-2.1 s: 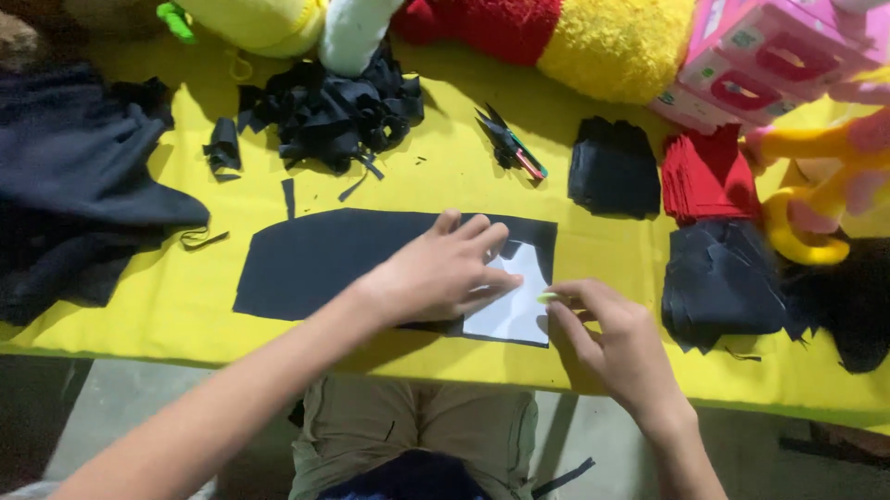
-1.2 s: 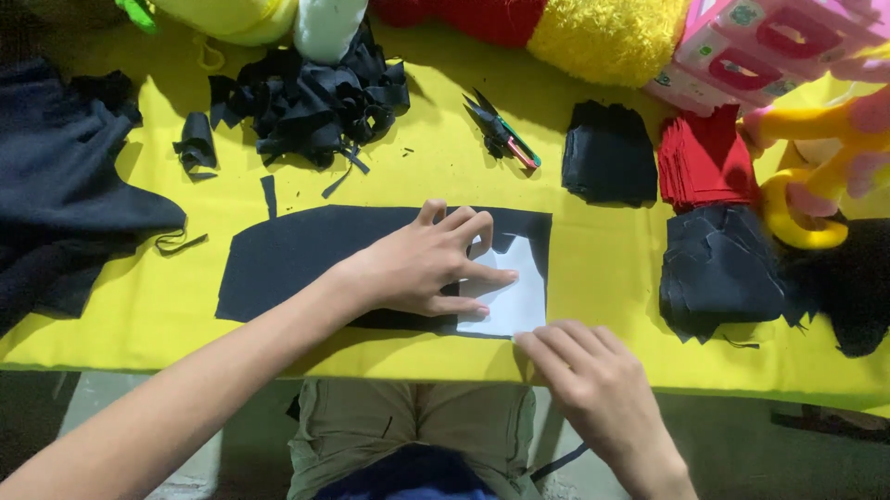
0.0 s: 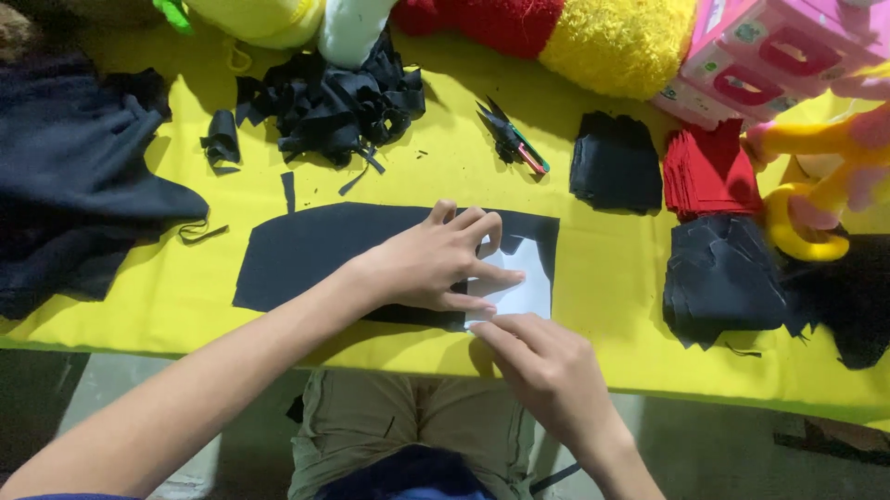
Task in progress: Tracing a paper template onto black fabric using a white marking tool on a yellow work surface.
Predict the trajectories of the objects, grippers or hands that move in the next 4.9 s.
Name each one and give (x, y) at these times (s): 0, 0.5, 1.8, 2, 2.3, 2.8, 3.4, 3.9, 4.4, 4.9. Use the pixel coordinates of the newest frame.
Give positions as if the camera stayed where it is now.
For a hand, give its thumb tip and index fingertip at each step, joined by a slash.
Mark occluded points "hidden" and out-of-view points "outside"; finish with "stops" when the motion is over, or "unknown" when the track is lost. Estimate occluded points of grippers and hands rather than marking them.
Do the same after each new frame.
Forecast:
pale green tailor's chalk: (473, 325) (461, 328) (545, 331) (546, 334) (552, 333) (551, 330) (551, 331) (554, 329) stops
left hand: (493, 309)/(520, 280) (493, 309)/(519, 282) (480, 312)/(511, 295) (510, 347)/(516, 299) (528, 364)/(520, 297) (536, 345)/(524, 290) (543, 353)/(525, 287) (543, 351)/(527, 288) (546, 356)/(539, 295) (553, 349)/(537, 291)
right hand: (490, 340)/(484, 334) (476, 338)/(469, 332) (551, 348)/(546, 328) (552, 348)/(549, 328) (559, 346)/(552, 330) (557, 344)/(557, 327) (555, 346)/(555, 328) (559, 342)/(557, 326) stops

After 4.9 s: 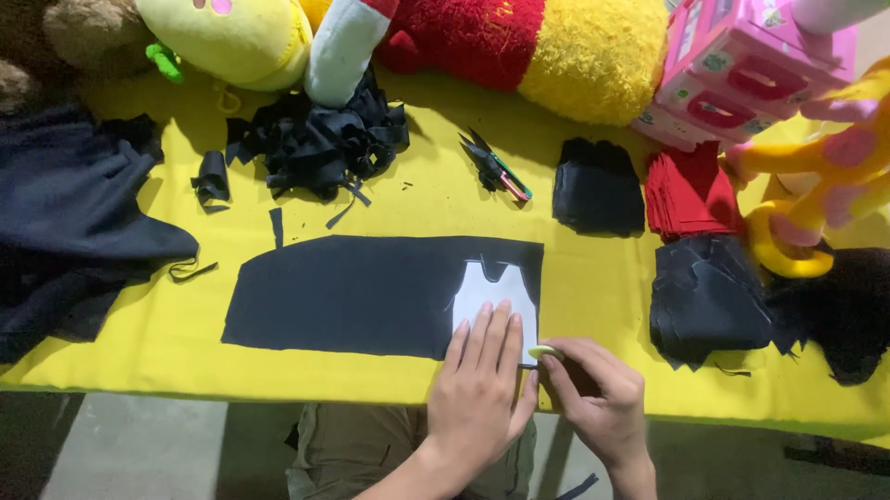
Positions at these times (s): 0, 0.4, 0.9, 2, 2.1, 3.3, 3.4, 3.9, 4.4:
pale green tailor's chalk: (544, 351) (544, 351) (543, 342) (468, 292) (467, 293) hidden hidden hidden (546, 289)
left hand: (537, 375)/(519, 317) (540, 376)/(521, 317) (544, 377)/(522, 316) (520, 340)/(523, 320) (517, 341)/(521, 321) (514, 328)/(517, 317) (515, 328)/(518, 320) (506, 347)/(511, 330) (505, 344)/(514, 298)
right hand: (544, 363)/(544, 349) (543, 362)/(542, 346) (544, 353)/(543, 338) (477, 302)/(467, 284) (474, 301)/(465, 286) (477, 342)/(478, 344) (466, 354)/(441, 360) (568, 317)/(556, 297) (512, 325)/(529, 286)

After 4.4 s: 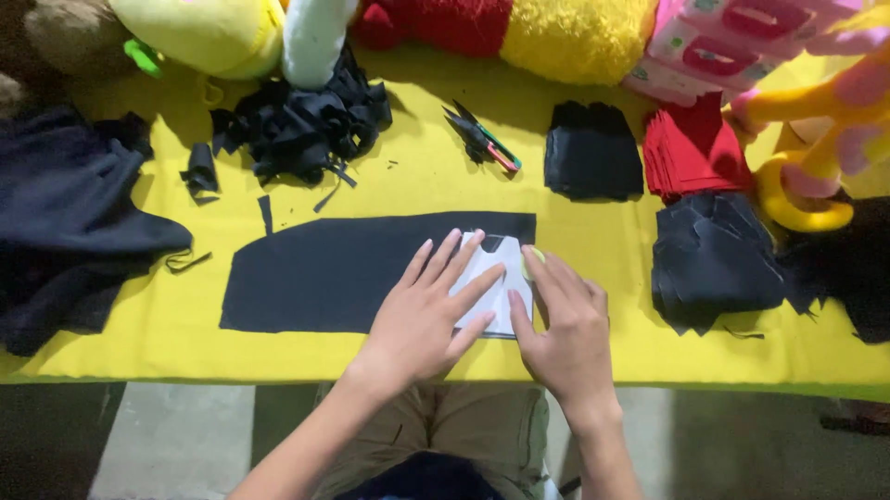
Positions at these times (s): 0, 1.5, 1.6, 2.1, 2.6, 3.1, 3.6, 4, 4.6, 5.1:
white paper template: (491, 287) (487, 241) (488, 242) (469, 231) (450, 170) (408, 233) (416, 252) (426, 249) stops
pale green tailor's chalk: (535, 256) (489, 158) (488, 162) (492, 151) (497, 138) (502, 146) (506, 152) (510, 158) (499, 154) (490, 166)
long black fabric panel: (380, 274) (380, 274) (380, 274) (380, 274) (380, 274) (380, 274) (402, 259) (411, 253) (415, 255) (433, 250)
left hand: (495, 313)/(503, 267) (478, 220)/(468, 189) (479, 232)/(471, 189) (471, 209)/(457, 162) (434, 136)/(438, 122) (413, 184)/(430, 171) (446, 217)/(440, 198) (461, 216)/(473, 195) (453, 202)/(436, 199) (443, 194)/(417, 195)
right hand: (503, 294)/(518, 254) (474, 185)/(476, 167) (473, 191)/(476, 174) (471, 181)/(483, 185) (486, 157)/(482, 146) (478, 226)/(482, 204) (508, 189)/(526, 190) (493, 192)/(503, 173) (486, 186)/(488, 162) (493, 196)/(487, 181)

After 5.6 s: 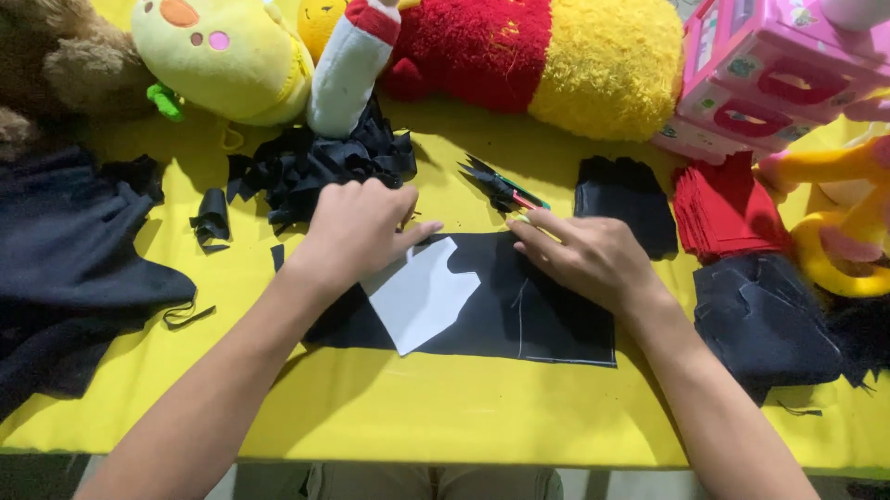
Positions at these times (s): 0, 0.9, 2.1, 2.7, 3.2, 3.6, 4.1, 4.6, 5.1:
white paper template: (420, 293) (456, 281) (477, 301) stops
pale green tailor's chalk: (520, 218) (543, 185) hidden (526, 261) (524, 257) (536, 281) (538, 309) (533, 313) (539, 298)
left hand: (437, 229)/(404, 218) (468, 287)/(472, 259) (481, 336)/(489, 291) (480, 340)/(493, 292) (480, 338)/(496, 291) (482, 337)/(500, 300) stops
right hand: (520, 249)/(518, 231) (531, 221)/(522, 184) (535, 225)/(526, 195) (518, 256)/(507, 243) (520, 271)/(509, 246) (529, 301)/(517, 270) (533, 343)/(529, 321) (526, 347)/(534, 325) (529, 322)/(539, 304)

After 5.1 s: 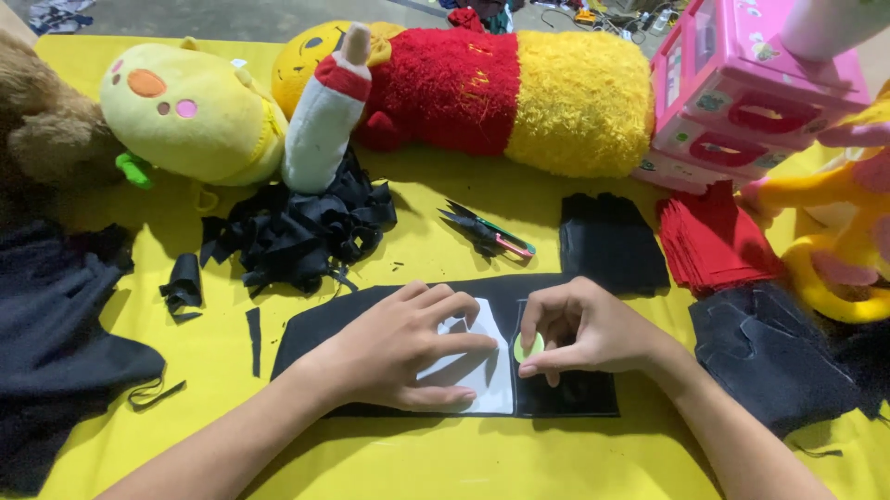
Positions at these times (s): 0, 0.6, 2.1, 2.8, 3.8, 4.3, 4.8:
pale green tailor's chalk: (528, 347) (523, 348) (519, 398) (520, 402) (515, 326) (523, 346) (518, 345)
right hand: (520, 375)/(529, 354) (517, 355)/(526, 353) (511, 408)/(528, 407) (512, 418)/(527, 409) (510, 327)/(519, 333) (519, 333)/(519, 314) (515, 332)/(528, 323)

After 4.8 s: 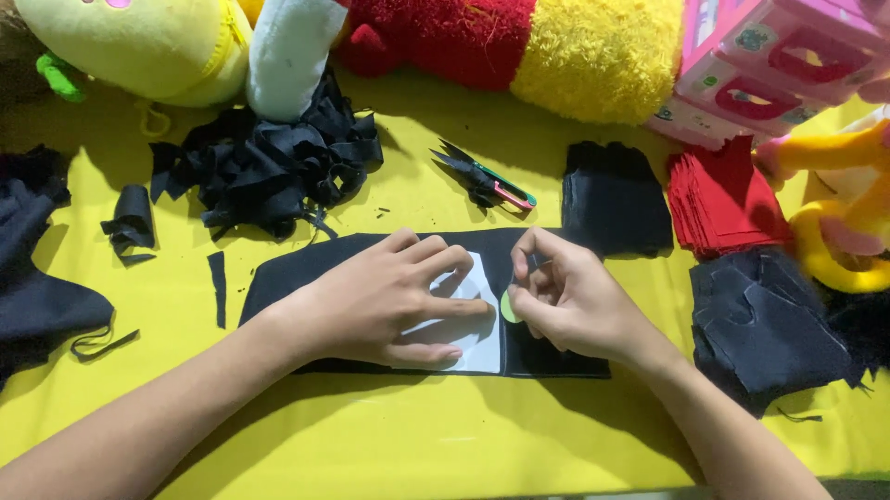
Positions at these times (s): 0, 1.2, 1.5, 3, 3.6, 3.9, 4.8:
pale green tailor's chalk: (512, 306) (506, 332) hidden (506, 307) (503, 290) stops
right hand: (509, 291)/(524, 282) (508, 322)/(529, 311) (504, 350)/(536, 337) (504, 295)/(537, 296) (504, 279)/(534, 282) (505, 282)/(537, 283) (500, 296)/(533, 293)

